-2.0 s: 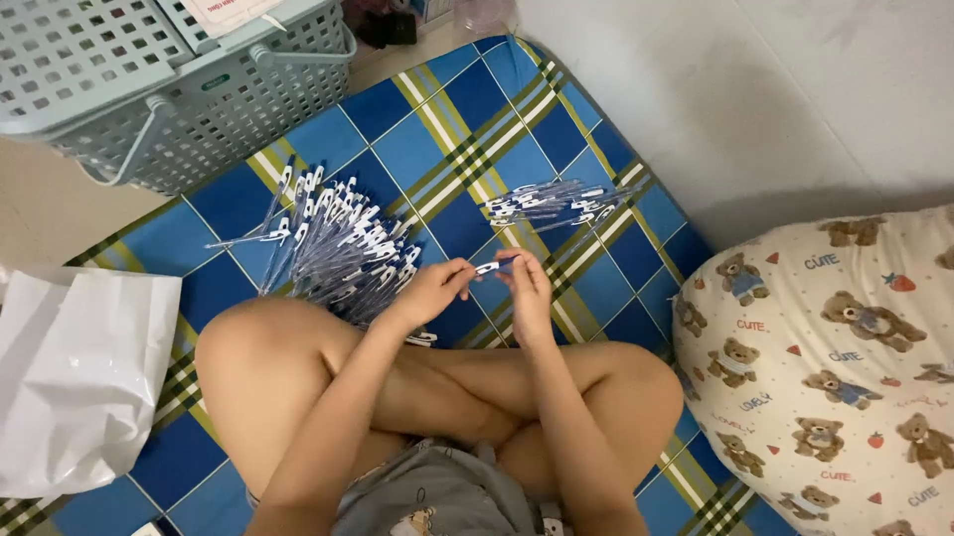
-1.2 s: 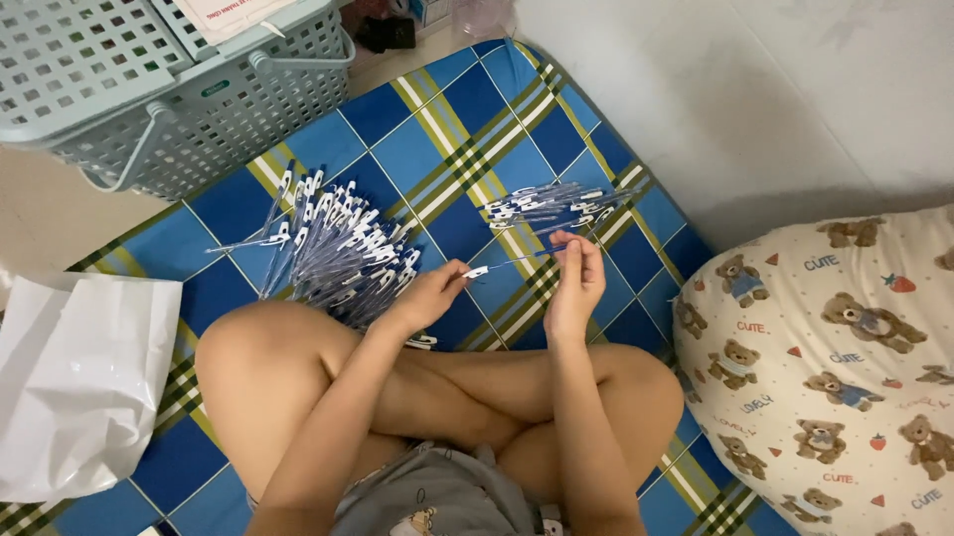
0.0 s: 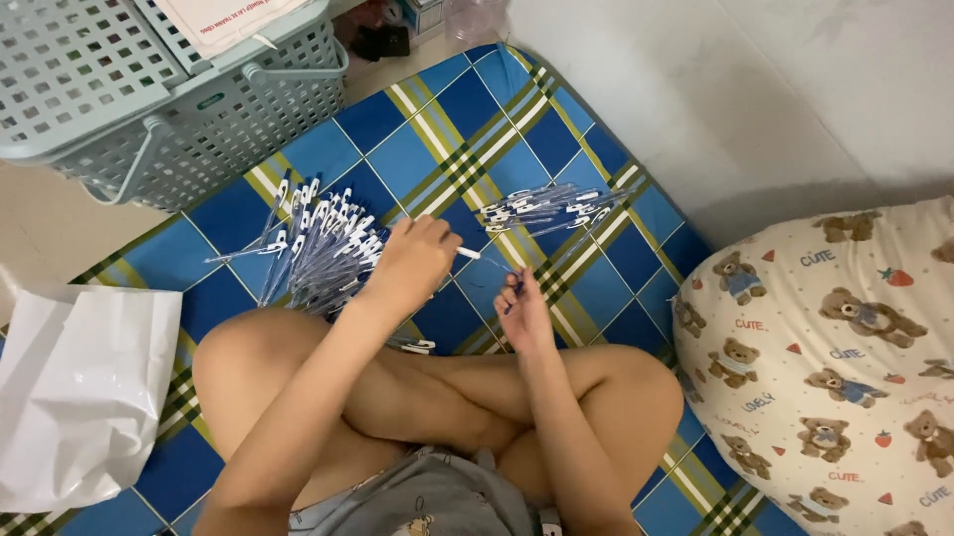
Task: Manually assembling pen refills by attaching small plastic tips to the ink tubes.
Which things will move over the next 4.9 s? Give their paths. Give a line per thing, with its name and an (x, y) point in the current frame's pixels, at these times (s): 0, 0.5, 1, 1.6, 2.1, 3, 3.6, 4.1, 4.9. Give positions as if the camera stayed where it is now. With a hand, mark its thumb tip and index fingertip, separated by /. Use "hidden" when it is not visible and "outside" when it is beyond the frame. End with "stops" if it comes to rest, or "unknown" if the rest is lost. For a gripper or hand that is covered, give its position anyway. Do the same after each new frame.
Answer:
clear blue pen with white clip: (455, 249) (451, 266) (458, 274) (460, 276) (466, 283) (463, 293) (344, 242) hidden hidden
clear blue pen with white clip: hidden hidden hidden hidden hidden hidden (550, 232) (466, 281) (483, 279)
left hand: (450, 246)/(452, 248) (442, 265)/(458, 266) (450, 275)/(457, 270) (454, 280)/(462, 274) (459, 284)/(469, 276) (456, 291)/(465, 292) (355, 261)/(356, 252) (453, 288)/(470, 271) (470, 287)/(469, 278)
right hand: (527, 265)/(516, 270) (524, 269)/(517, 278) (541, 249)/(525, 261) (520, 262)/(499, 245) (507, 254)/(494, 240) (479, 280)/(489, 304) (547, 250)/(542, 232) (462, 291)/(462, 286) (514, 261)/(499, 259)

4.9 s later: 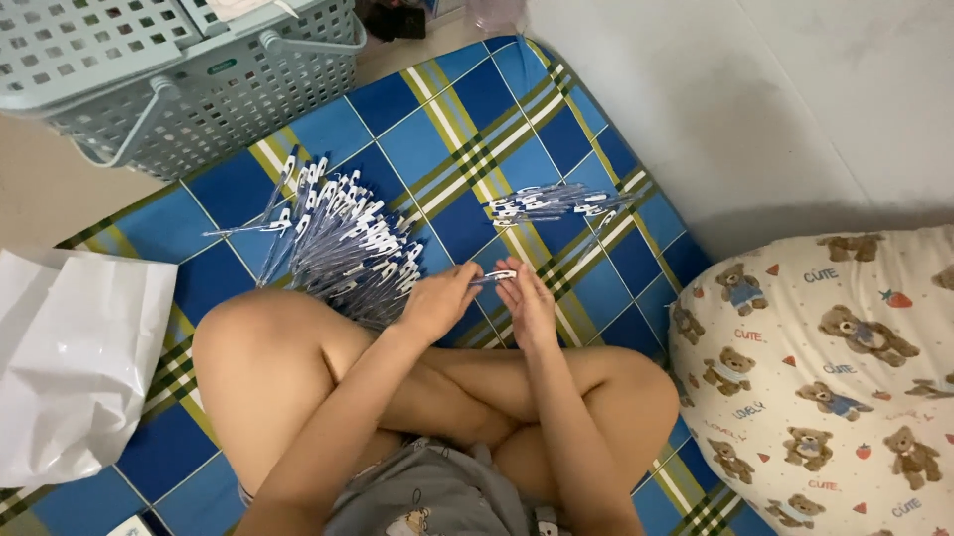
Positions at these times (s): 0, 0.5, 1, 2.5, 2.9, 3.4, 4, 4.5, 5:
clear blue pen with white clip: (490, 277) (484, 274) (483, 264) (466, 274) (467, 273) (469, 275) (477, 283) (478, 290) (460, 281)
left hand: (477, 285)/(477, 275) (470, 274)/(477, 278) (479, 255)/(480, 259) (455, 283)/(455, 281) (455, 284)/(455, 281) (456, 286)/(456, 283) (465, 288)/(466, 285) (466, 297)/(465, 295) (455, 288)/(451, 285)
right hand: (524, 261)/(507, 258) (583, 243)/(559, 239) (510, 262)/(487, 271) (563, 255)/(549, 259) (567, 251)/(550, 254) (540, 268)/(519, 245) (524, 256)/(511, 249) (502, 270)/(508, 301) (514, 249)/(514, 292)

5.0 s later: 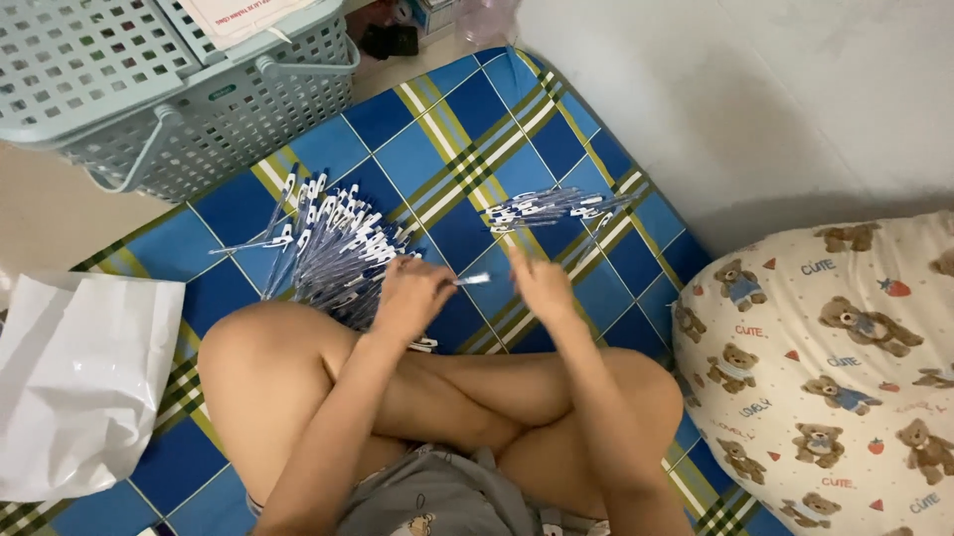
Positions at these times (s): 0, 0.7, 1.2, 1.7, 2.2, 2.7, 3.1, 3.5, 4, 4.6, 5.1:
clear blue pen with white clip: (459, 281) (332, 243) hidden hidden hidden hidden hidden hidden hidden hidden hidden
clear blue pen with white clip: (592, 238) (585, 253) (477, 277) (483, 291) (481, 287) (474, 283) (477, 257) (477, 257) (461, 273) (455, 268) (454, 263)
left hand: (454, 288)/(450, 285) (346, 250)/(350, 255) (486, 287)/(473, 280) (479, 298)/(473, 296) (482, 285)/(485, 291) (473, 283)/(478, 284) (476, 260)/(477, 259) (478, 256)/(476, 257) (481, 291)/(474, 280) (472, 276)/(471, 271) (469, 274)/(468, 269)
right hand: (511, 247)/(513, 290) (570, 277)/(577, 263) (464, 311)/(477, 299) (501, 272)/(498, 271) (538, 255)/(526, 259) (554, 264)/(547, 259) (515, 264)/(501, 270) (516, 267)/(510, 268) (487, 277)/(485, 284) (505, 273)/(508, 270) (542, 255)/(533, 257)

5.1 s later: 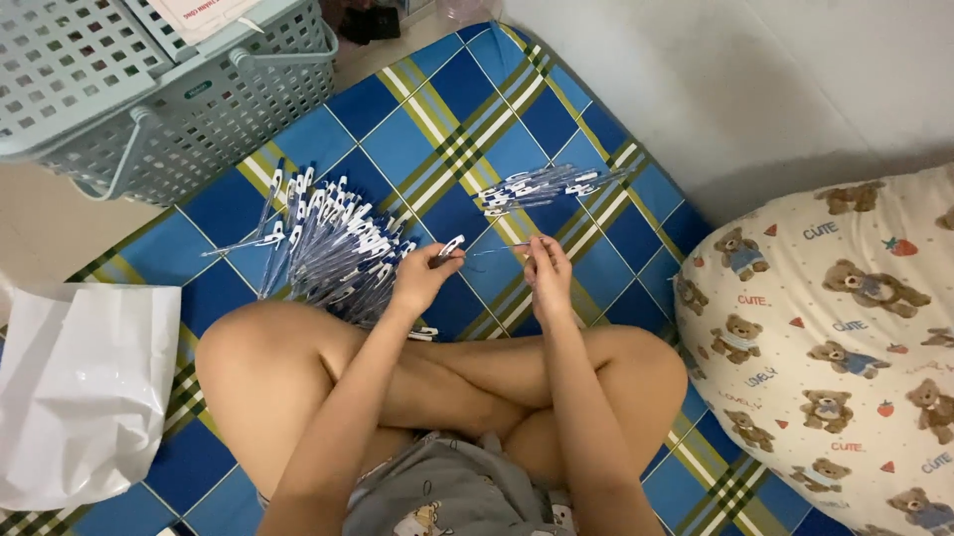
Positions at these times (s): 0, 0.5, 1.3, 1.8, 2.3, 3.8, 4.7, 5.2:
clear blue pen with white clip: (446, 252) (452, 253) (456, 258) (458, 261) (464, 269) (473, 268) (463, 266) (332, 223)
left hand: (463, 262)/(462, 257) (466, 265)/(467, 259) (469, 263)/(472, 253) (468, 267)/(471, 253) (472, 273)/(479, 260) (478, 269)/(491, 260) (464, 269)/(469, 265) (341, 238)/(349, 221)
right hand: (536, 239)/(527, 241) (517, 241)/(511, 247) (540, 242)/(537, 243) (522, 235)/(515, 239) (523, 234)/(516, 237) (510, 234)/(505, 226) (477, 250)/(480, 267) (505, 220)/(507, 209)

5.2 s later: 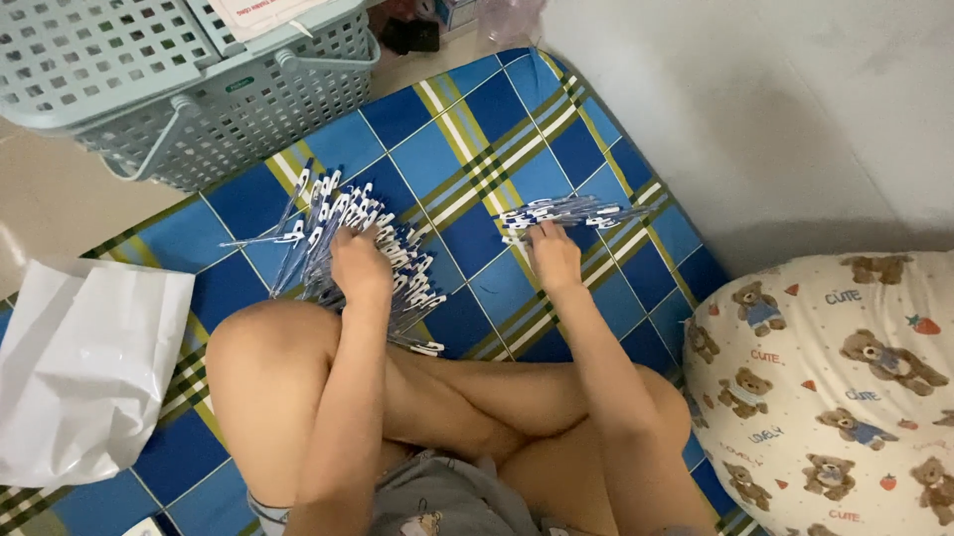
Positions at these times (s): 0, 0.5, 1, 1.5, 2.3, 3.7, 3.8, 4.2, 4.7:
clear blue pen with white clip: (537, 234) (504, 278) (497, 290) (495, 286) (489, 271) (473, 288) stops
left hand: (365, 248)/(375, 233) (485, 293)/(485, 260) (482, 304)/(491, 294) (488, 295)/(488, 291) (483, 268)/(485, 271) (466, 292)/(466, 289) (465, 291)/(465, 288) (468, 297)/(467, 291) (472, 303)/(474, 295)
right hand: (527, 247)/(531, 236) (495, 286)/(497, 274) (526, 270)/(526, 273) (542, 266)/(533, 261) (519, 272)/(506, 288) (552, 268)/(542, 282) (556, 268)/(543, 281) (526, 276)/(512, 285) (532, 272)/(522, 263)

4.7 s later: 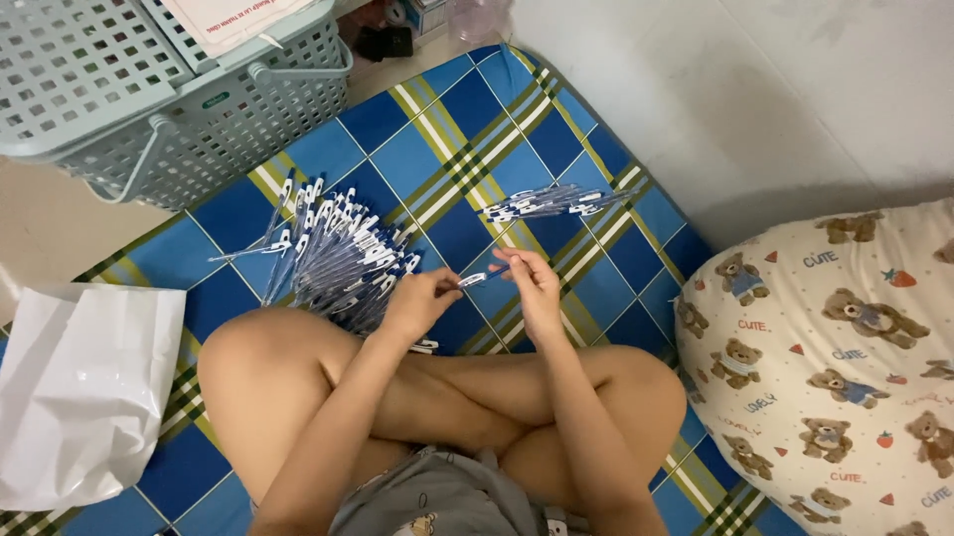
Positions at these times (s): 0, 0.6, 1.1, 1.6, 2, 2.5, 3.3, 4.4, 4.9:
clear blue pen with white clip: (462, 283) (467, 294) (325, 239) (331, 233) hidden hidden hidden hidden hidden
clear blue pen with white clip: hidden hidden (602, 204) (579, 223) (481, 286) (470, 285) (464, 254) (451, 279) (455, 281)
left hand: (458, 292)/(460, 286) (459, 301)/(460, 298) (340, 248)/(342, 243) (350, 242)/(344, 233) (478, 305)/(479, 289) (463, 289)/(468, 284) (452, 255)/(460, 257) (451, 287)/(453, 276) (450, 293)/(457, 282)
right hand: (513, 256)/(503, 248) (477, 270)/(495, 306) (575, 231)/(582, 210) (551, 243)/(559, 238) (502, 263)/(502, 269) (547, 255)/(538, 253) (508, 263)/(496, 274) (528, 256)/(518, 277) (502, 285)/(477, 272)

